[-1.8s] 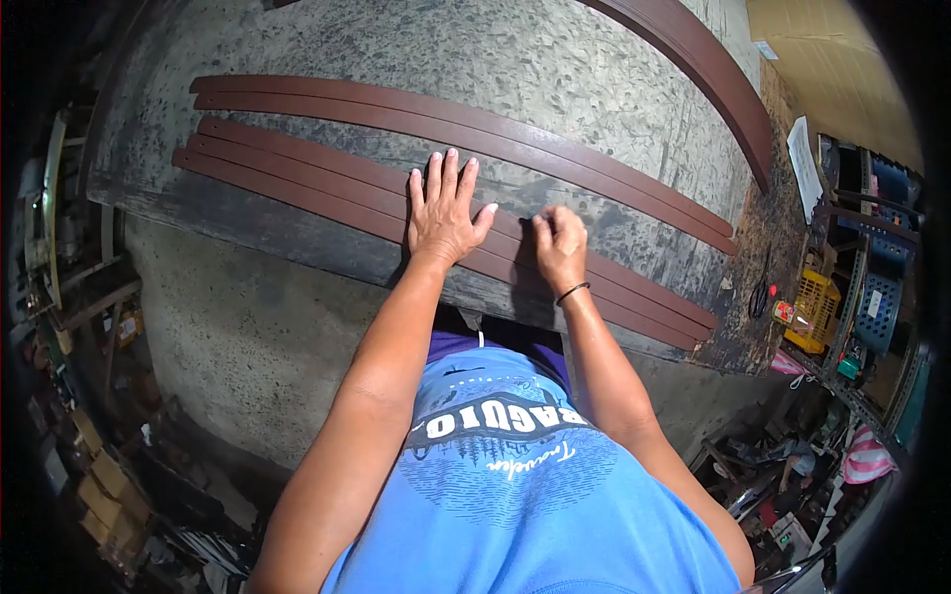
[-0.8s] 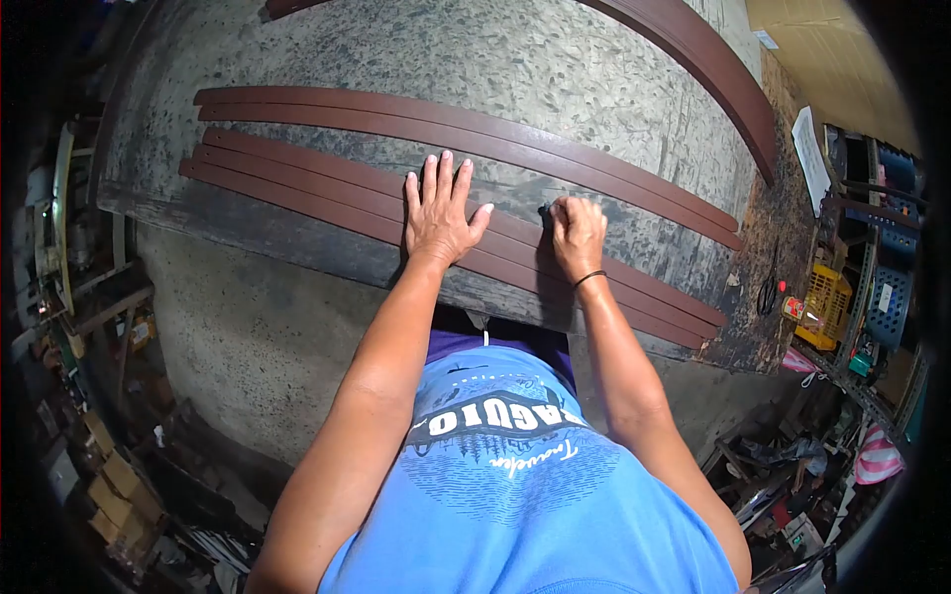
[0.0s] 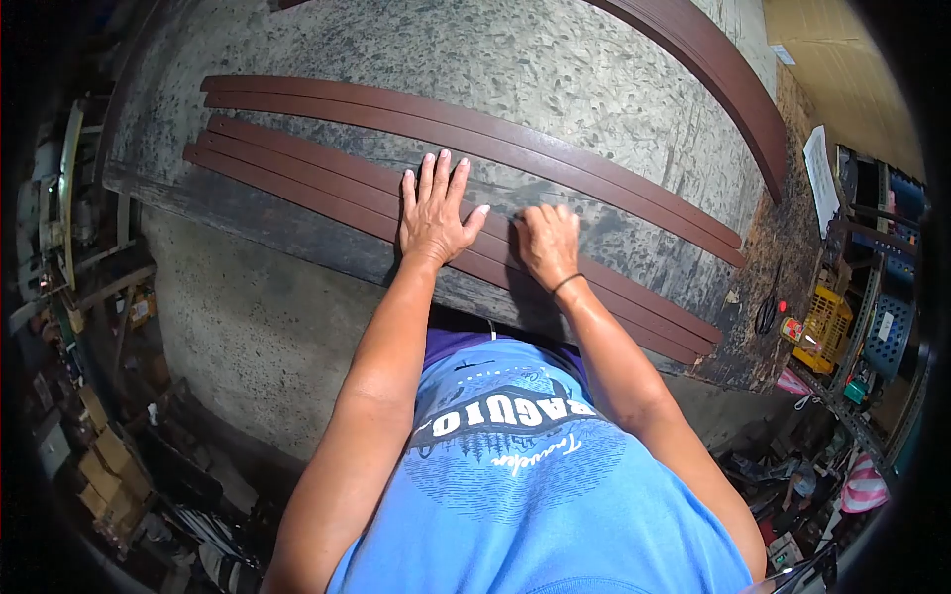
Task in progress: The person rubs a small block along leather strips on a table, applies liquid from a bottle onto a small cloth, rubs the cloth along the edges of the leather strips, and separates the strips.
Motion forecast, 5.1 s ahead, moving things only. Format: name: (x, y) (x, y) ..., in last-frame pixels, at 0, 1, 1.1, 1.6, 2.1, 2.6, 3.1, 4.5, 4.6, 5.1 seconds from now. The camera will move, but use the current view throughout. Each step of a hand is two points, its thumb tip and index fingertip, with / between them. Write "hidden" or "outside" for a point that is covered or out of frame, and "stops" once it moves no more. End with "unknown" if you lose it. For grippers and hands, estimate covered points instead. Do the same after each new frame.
small dark block: (522, 217) (699, 356) (689, 368) (667, 348) (676, 378) (636, 379) (626, 355) (599, 449) (605, 443) (594, 442)
brown leather strip: (470, 215) (492, 221) (495, 222) (485, 218) (526, 113) (522, 102) stops
brown leather strip: (475, 242) (475, 242) (475, 242) (475, 242) (475, 242) (475, 262) (530, 180) (611, 152) stops
brown leather strip: (465, 261) (465, 261) (465, 261) (465, 261) (465, 261) (465, 261) (526, 196) (596, 155) stops
right hand: (520, 224)/(523, 221) (698, 354)/(698, 355) (686, 365)/(689, 365) (667, 349)/(668, 348) (676, 375)/(676, 375) (638, 375)/(640, 374) (634, 349)/(632, 349) (604, 448)/(602, 447) (611, 442)/(607, 440) (600, 439)/(600, 439)

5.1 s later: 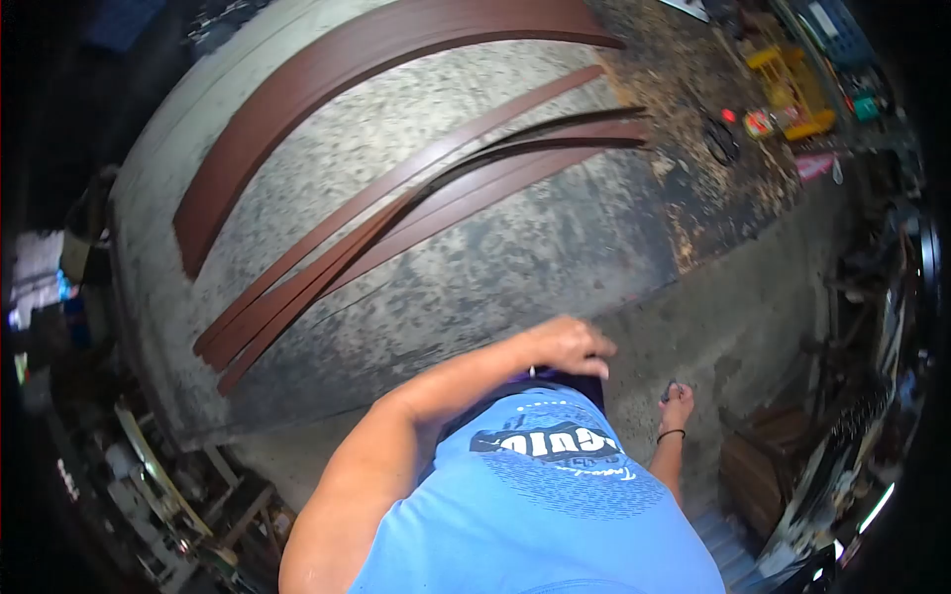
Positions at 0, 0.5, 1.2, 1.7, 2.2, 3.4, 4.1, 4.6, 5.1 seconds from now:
small dark block: (670, 389) (662, 369) (641, 370) (644, 357) (633, 372) stops
brown leather strip: (413, 195) (372, 282) (382, 312) (343, 319) (401, 299) (435, 301) (428, 323) stops
brown leather strip: (419, 200) (374, 294) (379, 332) (331, 348) (389, 333) (420, 377) stops
brown leather strip: (422, 227) (422, 227) (422, 227) (422, 227) (422, 227) (422, 227) (422, 227) (395, 256) (422, 303)
left hand: (598, 375)/(600, 354) (420, 265)/(422, 238) (378, 325)/(366, 306) (396, 335)/(385, 323) (391, 332)/(382, 317) (377, 314)/(365, 313) (336, 326)/(314, 301) (327, 294)/(315, 302) (327, 285)/(313, 263)
right hand: (672, 383)/(675, 382) (661, 363)/(663, 362) (641, 364)/(643, 364) (639, 353)/(642, 348) (634, 368)/(637, 367) (625, 370)/(629, 369) (625, 368)/(629, 366) (630, 367)/(634, 365) (626, 373)/(630, 372)

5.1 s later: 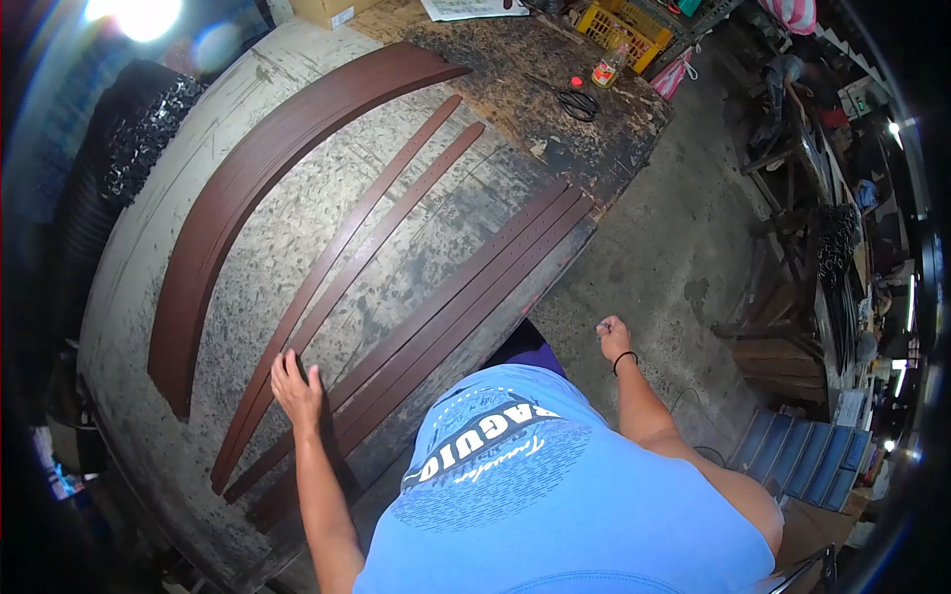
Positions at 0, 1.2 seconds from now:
left hand: (310, 368)/(291, 351) (292, 337)/(277, 324)

